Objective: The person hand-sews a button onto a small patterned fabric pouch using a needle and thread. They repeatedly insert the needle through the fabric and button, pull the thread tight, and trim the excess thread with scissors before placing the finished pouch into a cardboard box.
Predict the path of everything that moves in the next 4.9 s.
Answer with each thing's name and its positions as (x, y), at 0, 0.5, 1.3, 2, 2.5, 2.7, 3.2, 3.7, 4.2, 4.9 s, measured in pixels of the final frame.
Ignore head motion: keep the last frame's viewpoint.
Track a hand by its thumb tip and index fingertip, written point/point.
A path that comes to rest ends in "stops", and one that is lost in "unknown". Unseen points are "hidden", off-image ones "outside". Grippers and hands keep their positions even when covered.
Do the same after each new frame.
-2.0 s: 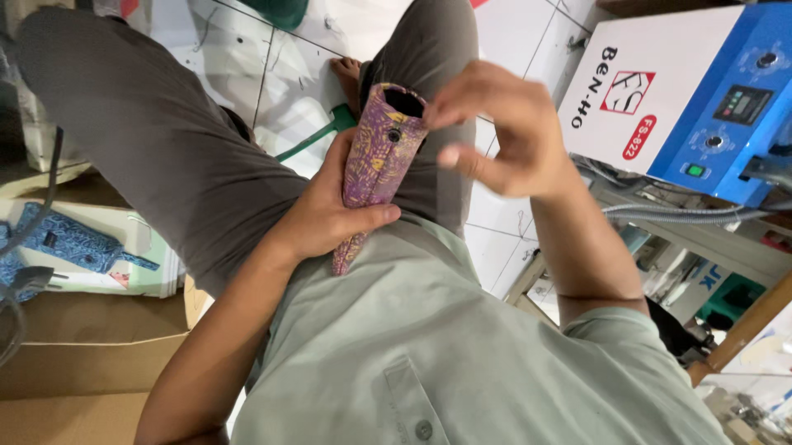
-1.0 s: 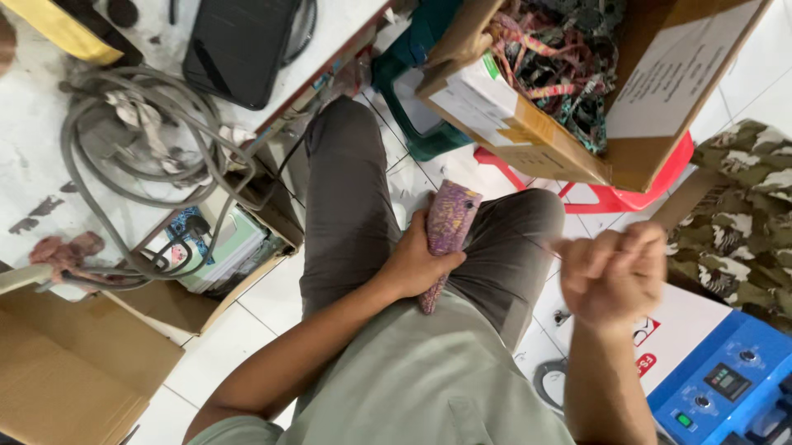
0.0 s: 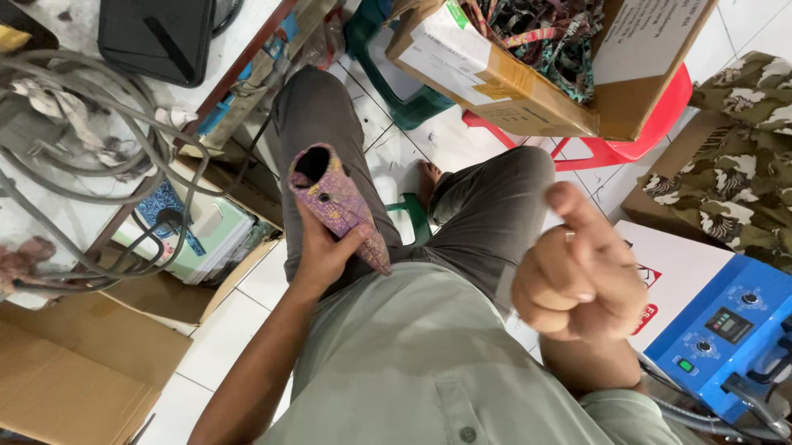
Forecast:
purple and yellow patterned fabric pouch: (339, 205) (347, 206) (431, 240) (433, 237) (442, 230) (445, 224) (457, 228) (445, 207) (458, 203) (462, 227)
sewing needle with black thread: hidden hidden (551, 219) (462, 233) (479, 241) (487, 246) hidden hidden hidden (525, 220)
left hand: (364, 226)/(315, 176) (354, 203)/(312, 159) (423, 226)/(404, 197) (432, 232)/(401, 212) (453, 254)/(420, 221) (460, 260)/(430, 226) (473, 270)/(476, 258) (473, 274)/(476, 266) (465, 243)/(458, 237) (448, 251)/(451, 227)
right hand: (588, 249)/(563, 204) (677, 241)/(671, 215) (562, 229)/(566, 216) (471, 255)/(482, 231) (482, 261)/(500, 240) (492, 257)/(505, 244) (499, 272)/(506, 266) (502, 273)/(508, 275) (493, 262)/(499, 255) (558, 206)/(530, 221)

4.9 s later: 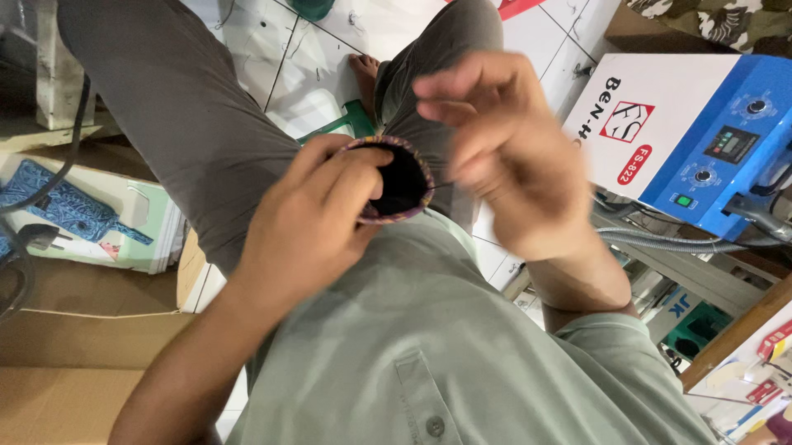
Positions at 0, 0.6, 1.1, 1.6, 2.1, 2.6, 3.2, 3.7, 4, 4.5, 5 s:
purple and yellow patterned fabric pouch: (386, 183) (322, 224) (356, 215) (376, 236) (380, 230) (379, 231) (370, 231) (361, 235) (353, 224) (342, 240) (327, 237)
sewing needle with black thread: (445, 184) (697, 72) (576, 121) (421, 184) (425, 195) (436, 192) hidden hidden hidden hidden hidden
left hand: (379, 218)/(368, 192) (311, 223)/(302, 200) (383, 237)/(343, 140) (394, 244)/(393, 141) (404, 250)/(414, 153) (411, 236)/(424, 149) (408, 234)/(413, 151) (389, 234)/(400, 160) (398, 229)/(383, 158) (369, 260)/(342, 230) (349, 255)/(332, 226)
right hand: (489, 154)/(456, 179) outside/(773, 94) (498, 110)/(509, 102) (445, 173)/(438, 166) (440, 190)/(437, 183) (431, 196)/(425, 185) (420, 189)/(422, 182) (409, 192)/(413, 183) (403, 186)/(411, 176) (385, 227)/(388, 216) (383, 219)/(376, 213)

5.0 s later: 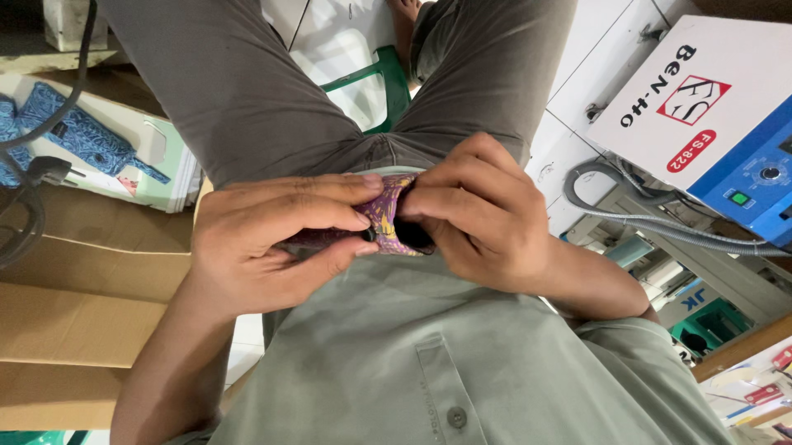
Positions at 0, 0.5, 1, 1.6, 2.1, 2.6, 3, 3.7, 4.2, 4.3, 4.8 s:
purple and yellow patterned fabric pouch: (353, 222) (344, 214) (341, 213) (346, 212) (339, 206) (375, 188) (400, 198) (399, 203) (395, 206) (407, 203) (404, 198)
left hand: (374, 245)/(360, 212) (371, 232)/(355, 204) (368, 234)/(352, 206) (369, 230)/(356, 208) (374, 230)/(351, 181) (402, 221)/(360, 159) (424, 239)/(375, 176) (424, 241)/(379, 187) (429, 236)/(389, 169) (430, 231)/(402, 182) (423, 224)/(414, 191)
right hand: (415, 204)/(410, 199) (395, 192)/(398, 190) (404, 200)/(394, 193) (407, 203)/(395, 194) (392, 200)/(400, 194) (413, 176)/(433, 146) (440, 187)/(459, 150) (431, 197)/(436, 186) (433, 193)/(439, 180) (433, 193)/(439, 181) (435, 205)/(439, 192)

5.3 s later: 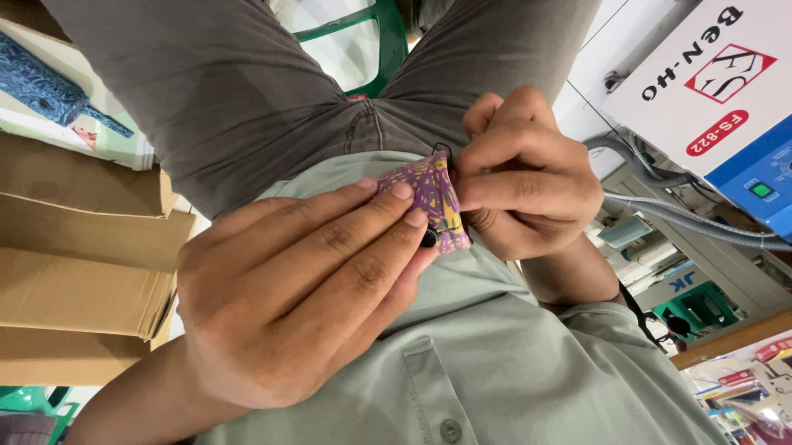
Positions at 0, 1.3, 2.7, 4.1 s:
purple and yellow patterned fabric pouch: (398, 205) (369, 209) (365, 167) (343, 196)
left hand: (429, 240)/(416, 213) (405, 262)/(391, 232) (399, 250)/(387, 233) (402, 270)/(369, 242)
right hand: (444, 202)/(451, 191) (425, 216)/(431, 214) (435, 227)/(432, 212) (404, 249)/(425, 235)

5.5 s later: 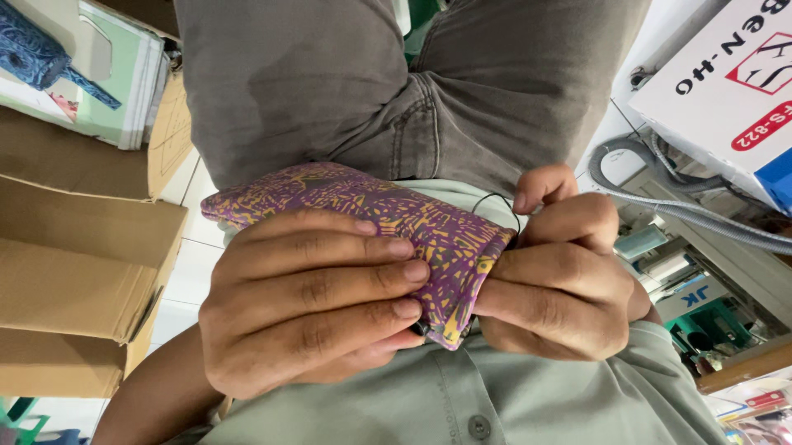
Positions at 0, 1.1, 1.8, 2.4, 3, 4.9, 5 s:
purple and yellow patterned fabric pouch: (371, 229) (360, 240) (355, 237) (395, 245) (429, 222) (333, 371) (395, 436)
left hand: (431, 329)/(411, 299) (440, 308)/(433, 272) (438, 307)/(426, 274) (415, 297)/(396, 198) (440, 275)/(406, 193) (307, 381)/(252, 378) (345, 433)/(294, 422)
right hand: (452, 313)/(467, 292) (461, 247)/(498, 252) (466, 230)/(473, 234) (481, 242)/(532, 212) (474, 249)/(510, 230) unknown

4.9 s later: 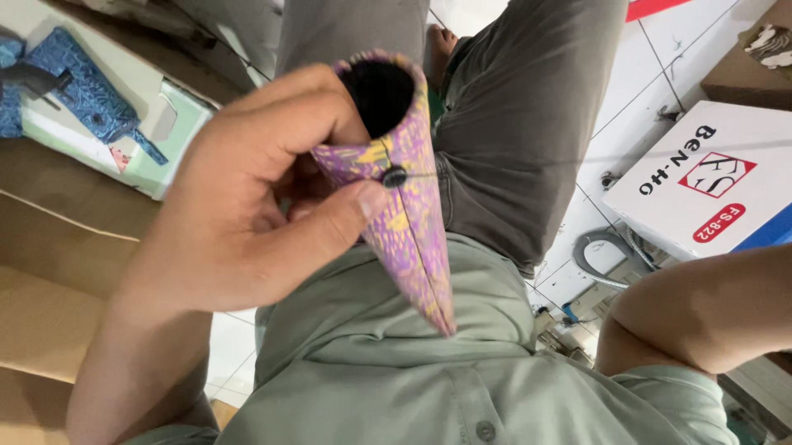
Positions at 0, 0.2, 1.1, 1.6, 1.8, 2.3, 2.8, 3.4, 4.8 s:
purple and yellow patterned fabric pouch: (391, 185) (431, 215) (458, 173) (509, 164) (539, 184) (549, 157) (534, 157) (560, 133) (551, 189)
sewing needle with black thread: hidden hidden (494, 227) (561, 243) hidden hidden hidden hidden (592, 236)
left hand: (374, 197)/(344, 182) (400, 213)/(370, 202) (458, 228)/(431, 208) (544, 243)/(533, 217) (561, 247)/(553, 233) (556, 243)/(559, 240) (543, 241)/(545, 234) (567, 251)/(578, 242) (556, 251)/(593, 242)

